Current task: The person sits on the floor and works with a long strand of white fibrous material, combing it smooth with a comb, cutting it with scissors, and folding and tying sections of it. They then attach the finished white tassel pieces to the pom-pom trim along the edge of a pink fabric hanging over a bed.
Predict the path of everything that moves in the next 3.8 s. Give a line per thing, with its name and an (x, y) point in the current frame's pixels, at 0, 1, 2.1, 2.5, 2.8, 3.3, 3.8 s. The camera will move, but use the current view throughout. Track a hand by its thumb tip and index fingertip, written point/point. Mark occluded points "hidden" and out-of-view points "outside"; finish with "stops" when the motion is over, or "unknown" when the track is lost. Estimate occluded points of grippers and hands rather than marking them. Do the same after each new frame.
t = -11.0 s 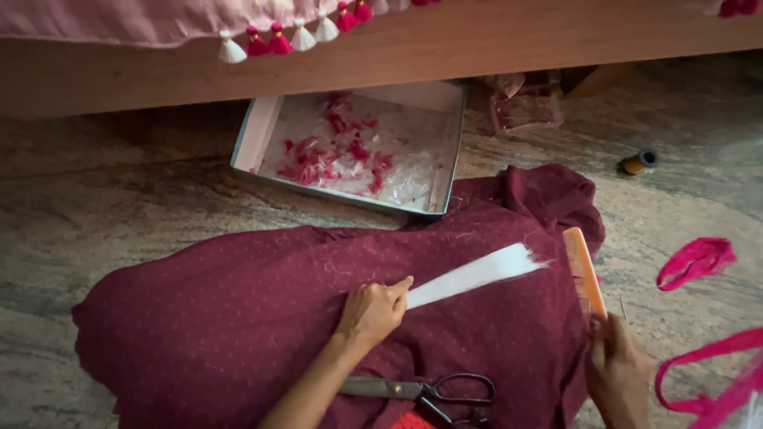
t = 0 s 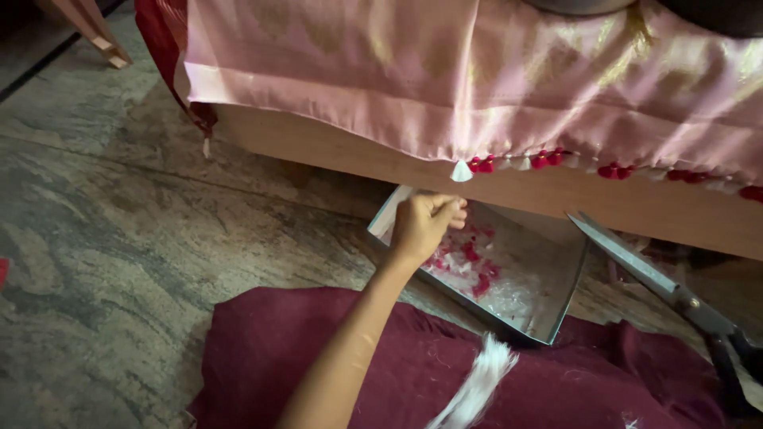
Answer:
bundle of white thread: (477, 385) (477, 385) (477, 385) (477, 385) (467, 316) (437, 243) (441, 235)
left hand: (458, 199)/(462, 199) (458, 180)/(467, 177) (426, 194)/(429, 185) (439, 159)/(446, 153) (455, 167)/(456, 169) stops

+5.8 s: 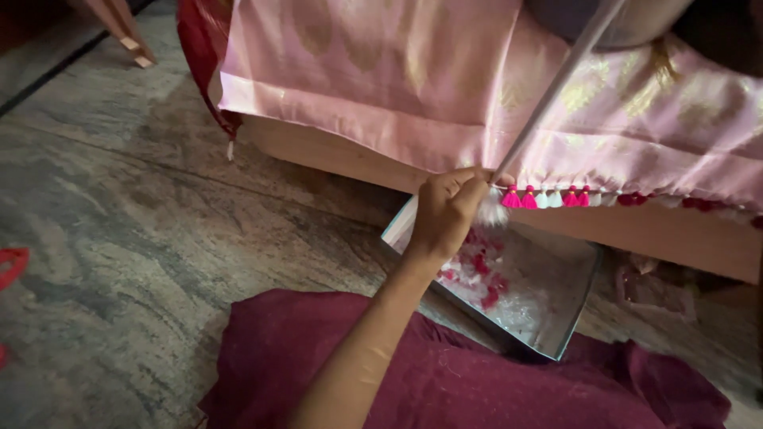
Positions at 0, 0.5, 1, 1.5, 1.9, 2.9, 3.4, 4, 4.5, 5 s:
pale plastic comb: hidden hidden hidden hidden hidden hidden hidden outside (589, 211) (578, 223)
bundle of white thread: (546, 101) (561, 106) (495, 287) (467, 251) (483, 209) (491, 234) (504, 236) (509, 237) (476, 234) (478, 216)
left hand: (486, 178)/(510, 180) (495, 193)/(505, 179) (489, 191)/(477, 192) (473, 201)/(454, 200) (452, 196)/(461, 182) (474, 184)/(477, 199) (480, 182)/(486, 196) (478, 181)/(482, 195) stops

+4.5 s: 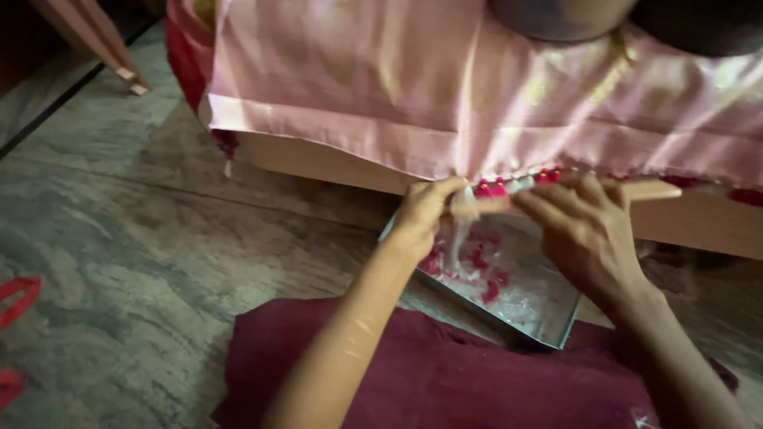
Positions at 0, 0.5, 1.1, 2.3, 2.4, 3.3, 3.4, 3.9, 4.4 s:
pale plastic comb: (566, 199) (557, 212) (564, 257) (466, 374) stops
bundle of white thread: (459, 229) (462, 214) (459, 226) (460, 202) (456, 204) (460, 192) (451, 187) (448, 188) (445, 227)
left hand: (462, 180)/(469, 194) (465, 182)/(469, 192) (466, 181)/(469, 194) (460, 201)/(466, 200) (455, 204)/(457, 199) (466, 185)/(464, 182) (456, 182)/(454, 175) (449, 182)/(450, 178) (452, 184)/(451, 182)
right hand: (544, 200)/(520, 192) (541, 221)/(517, 214) (538, 223)/(533, 206) (467, 187)/(457, 190) (457, 189)/(446, 191) (549, 176)/(545, 164) (593, 131)/(590, 123) (624, 96)/(621, 97) (625, 103)/(618, 105)

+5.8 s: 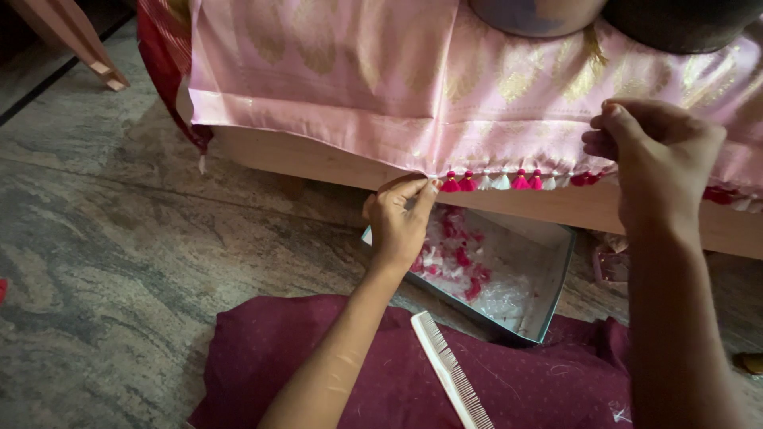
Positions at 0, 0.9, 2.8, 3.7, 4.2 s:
left hand: (435, 181)/(434, 182) (434, 180)/(432, 177) (444, 175)/(438, 171) (440, 177)/(438, 172) (439, 181)/(449, 185)
right hand: (612, 106)/(610, 103) (626, 114)/(620, 106) unknown

